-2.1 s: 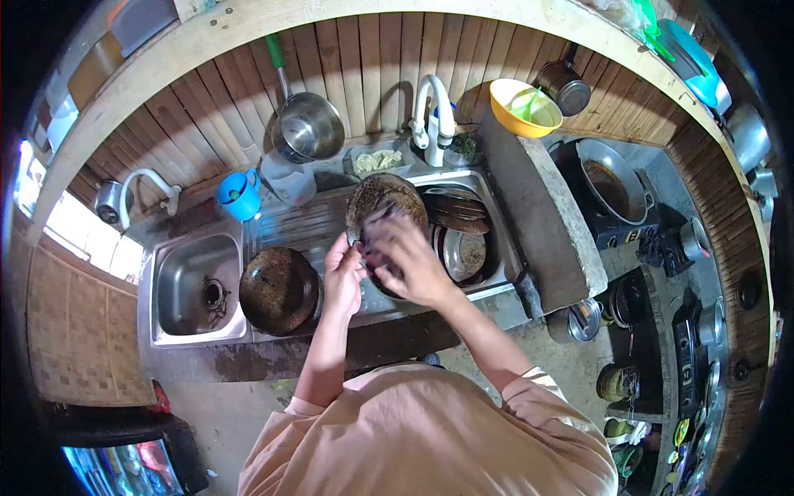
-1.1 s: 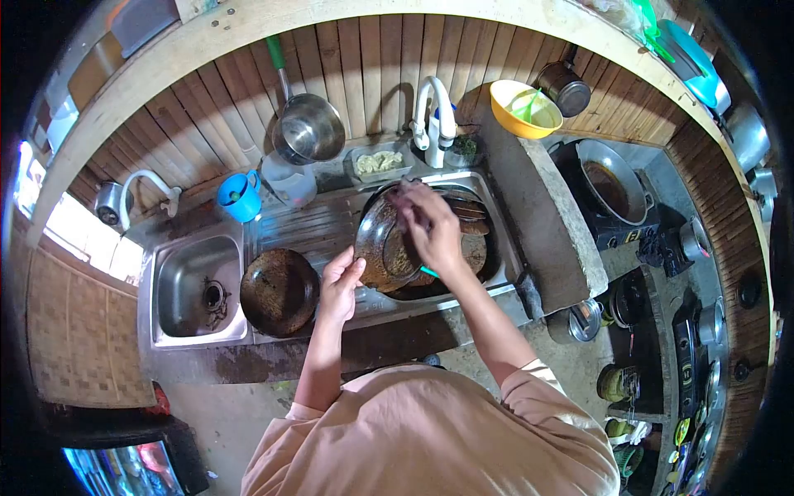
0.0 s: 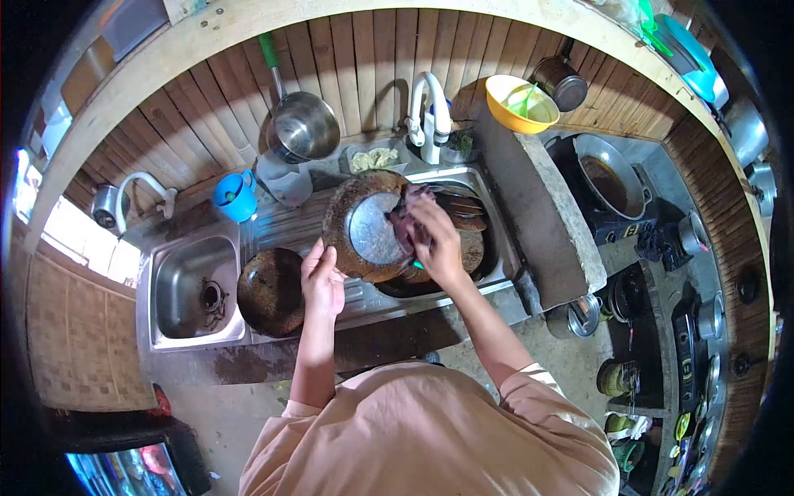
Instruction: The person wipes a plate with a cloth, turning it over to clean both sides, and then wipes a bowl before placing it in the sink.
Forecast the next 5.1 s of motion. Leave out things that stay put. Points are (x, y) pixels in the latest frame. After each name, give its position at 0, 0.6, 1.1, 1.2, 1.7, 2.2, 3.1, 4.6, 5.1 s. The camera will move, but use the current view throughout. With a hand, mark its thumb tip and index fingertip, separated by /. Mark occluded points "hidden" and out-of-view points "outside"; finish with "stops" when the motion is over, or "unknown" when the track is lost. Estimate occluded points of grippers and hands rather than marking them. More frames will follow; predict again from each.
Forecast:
dark purple cloth: (407, 216) (404, 215) (414, 224) (416, 222) (366, 246) (322, 282) (318, 285) (442, 268) (442, 258)
brown wooden plate: (372, 227) (370, 221) (367, 231) (375, 240) (320, 261) (285, 299) (277, 291) stops
left hand: (330, 250)/(329, 234) (330, 248)/(327, 230) (317, 247)/(316, 230) (326, 254)/(327, 235) (288, 281)/(289, 266) (274, 332)/(279, 316) (302, 297)/(291, 268) (379, 219)/(369, 201) (368, 212)/(369, 200)
right hand: (410, 229)/(409, 208) (408, 227)/(410, 207) (416, 230)/(418, 208) (414, 221)/(417, 196) (356, 244)/(346, 218) (318, 280)/(306, 268) (314, 293)/(311, 263) (442, 271)/(447, 252) (443, 261)/(448, 243)

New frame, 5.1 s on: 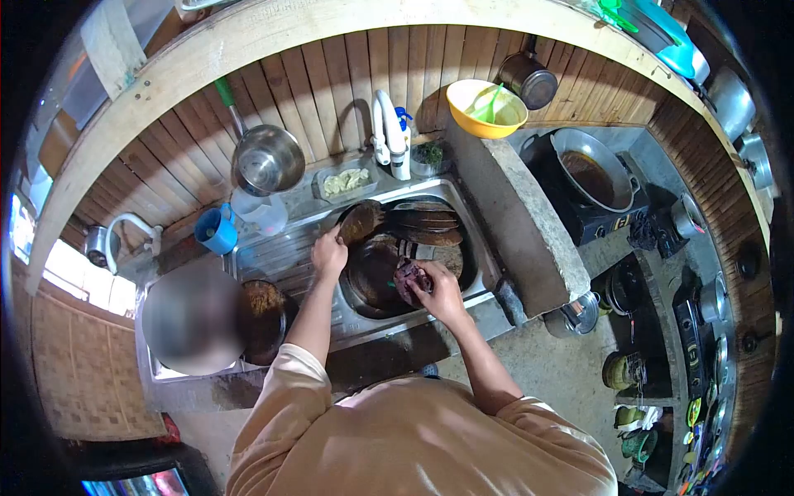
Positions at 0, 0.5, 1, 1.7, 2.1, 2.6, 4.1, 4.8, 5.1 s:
dark purple cloth: (411, 279) (401, 269) (360, 261) (345, 276) (335, 269) (329, 274) (393, 247) (377, 269) (376, 284)
brown wooden plate: (360, 222) (345, 230) (374, 253) (358, 262) (365, 259) (367, 259) (349, 266) (348, 263) (332, 259)
left hand: (340, 237)/(340, 224) (316, 243)/(311, 235) (344, 280)/(329, 256) (331, 297)/(316, 260) (338, 294)/(325, 257) (339, 296)/(327, 262) (319, 299)/(306, 263) (311, 265)/(323, 258) (305, 277)/(304, 263)
right hand: (412, 283)/(415, 264) (403, 274)/(409, 247) (361, 293)/(358, 259) (359, 308)/(337, 284) (343, 295)/(322, 269) (340, 296)/(316, 274) (392, 257)/(399, 225) (384, 292)/(370, 275) (380, 287)/(377, 265)

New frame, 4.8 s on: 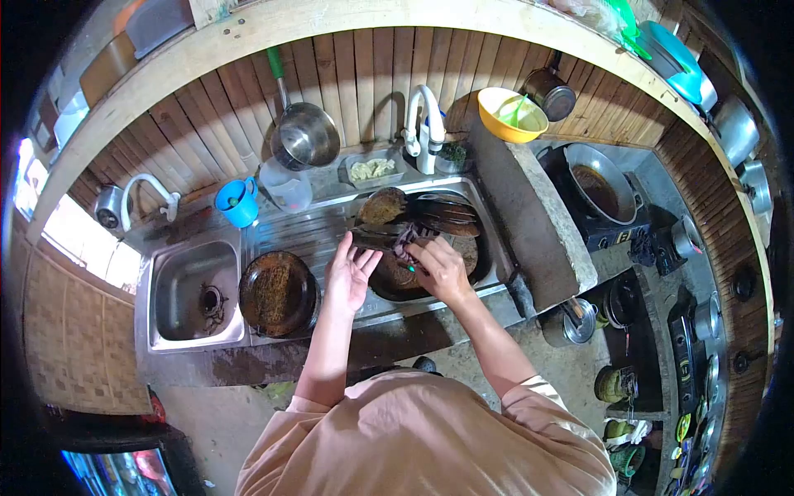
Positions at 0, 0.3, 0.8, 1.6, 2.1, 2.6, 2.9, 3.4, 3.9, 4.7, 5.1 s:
dark purple cloth: (413, 242) (411, 256) (398, 221) (370, 227) (400, 210) (403, 239) (404, 218) (362, 226) (324, 285) (328, 286) (341, 287)
brown wooden plate: (383, 236) (370, 229) (385, 238) (396, 234) (387, 238) (361, 223) (375, 238) (331, 255) (287, 303) (277, 288) (277, 291)
left hand: (346, 234)/(356, 232) (342, 244)/(341, 231) (366, 264)/(366, 242) (370, 271)/(372, 252) (366, 258)/(371, 244) (318, 248)/(321, 231) (333, 254)/(338, 240) (308, 277)/(306, 264) (281, 338)/(284, 323) (291, 328)/(288, 311) (341, 293)/(339, 287)
right hand: (416, 265)/(408, 246) (414, 259)/(415, 238) (400, 227)/(401, 202) (377, 257)/(364, 237) (404, 216)/(400, 200) (405, 256)/(399, 236) (407, 220)/(399, 202) (364, 220)/(360, 199) (325, 282)/(315, 267) (333, 288)/(324, 274) (345, 290)/(343, 269)

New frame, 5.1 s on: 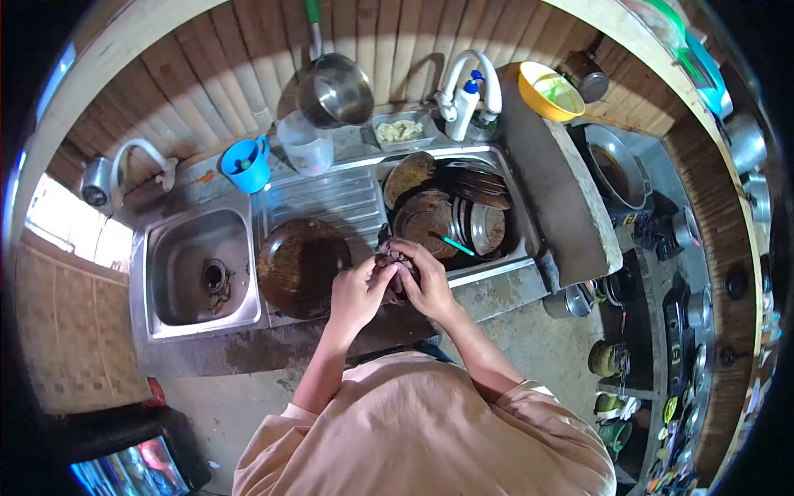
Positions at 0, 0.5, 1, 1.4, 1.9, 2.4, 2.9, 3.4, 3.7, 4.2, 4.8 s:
dark purple cloth: (392, 263) (460, 251) (498, 244) (494, 239) (492, 238) (489, 223) (449, 206) (447, 198) (452, 211) (472, 175) (455, 200)
yellowish-brown wooden plate: (409, 177) (409, 177) (413, 172) (412, 173) (407, 174) (409, 173) (441, 194) (451, 212) (437, 213) (438, 207) (430, 205)
left hand: (393, 270)/(386, 262) (454, 247)/(449, 237) (406, 179)/(389, 157) (401, 183)/(393, 172) (393, 182)/(392, 164) (396, 188)/(378, 166) (422, 226)/(410, 193) (433, 243)/(418, 204) (422, 243)/(403, 207) (424, 239)/(408, 202) (403, 229)/(395, 207)
right hand: (398, 267)/(396, 243) (457, 268)/(465, 230) (494, 256)/(504, 224) (493, 252)/(500, 218) (492, 250)/(498, 217) (489, 235)/(501, 202) (449, 246)/(443, 214) (446, 226)/(441, 192) (463, 243)/(450, 217) (476, 200)/(472, 171) (465, 228)/(457, 200)

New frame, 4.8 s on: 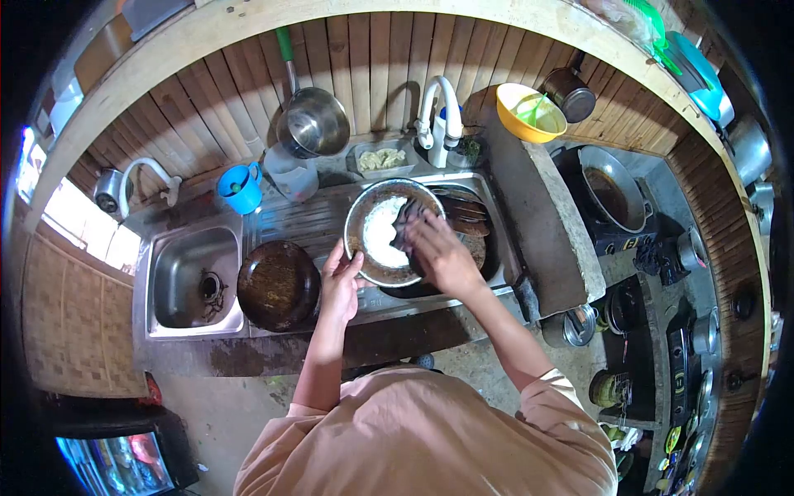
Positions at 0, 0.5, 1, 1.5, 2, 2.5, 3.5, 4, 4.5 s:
dark purple cloth: (408, 227) (389, 252) (426, 221) (445, 231) (426, 255) (392, 217) (411, 197) (383, 227) (428, 209)
yellowish-brown wooden plate: (393, 232) (395, 231) (400, 256) (406, 230) (380, 217) (396, 229) (399, 242) (395, 220) (384, 217)
left hand: (358, 254)/(354, 233) (353, 250)/(347, 230) (365, 257)/(362, 233) (347, 228)/(360, 233) (355, 235)/(353, 226) (371, 253)/(376, 238) (377, 264)/(382, 255) (360, 246)/(364, 233) (344, 242)/(348, 227)
right hand: (419, 255)/(408, 227) (396, 289)/(381, 263) (430, 237)/(421, 197) (448, 240)/(446, 221) (431, 269)/(426, 253) (401, 247)/(390, 219) (417, 216)/(415, 199) (387, 267)/(374, 245) (431, 228)/(431, 209)

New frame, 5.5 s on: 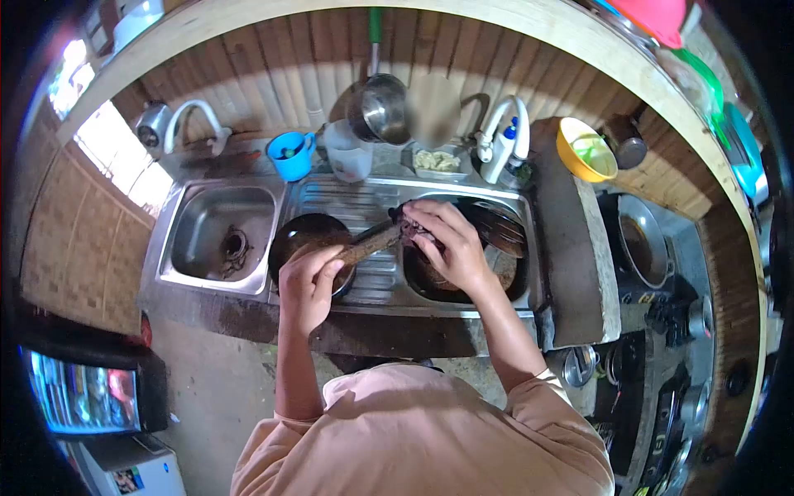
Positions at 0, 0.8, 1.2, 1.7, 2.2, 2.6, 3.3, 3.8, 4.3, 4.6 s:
dark purple cloth: (414, 227) (354, 253) (363, 254) (375, 255) (443, 264) (498, 277) (536, 282) (537, 275) (519, 250) (431, 226)
yellowish-brown wooden plate: (367, 244) (312, 263) (310, 255) (316, 261) stops
speckled brown wooden plate: hidden hidden hidden hidden hidden hidden (514, 220) (512, 206) (464, 202) (445, 229)
left hand: (338, 260)/(337, 244) (318, 306)/(321, 291) (320, 302)/(320, 283) (370, 259)/(368, 245) (440, 267)/(438, 250) (480, 255)/(483, 239) (497, 217)/(511, 209) (488, 199)/(508, 186) (443, 207)/(440, 191) (413, 236)/(409, 219)
right hand: (415, 239)/(409, 209) (365, 268)/(350, 255) (375, 267)/(361, 252) (376, 271)/(375, 238) (440, 289)/(448, 253) (491, 295)/(504, 264) (529, 301)/(545, 271) (531, 295)/(546, 265) (509, 261)/(533, 234) (428, 254)/(433, 222)

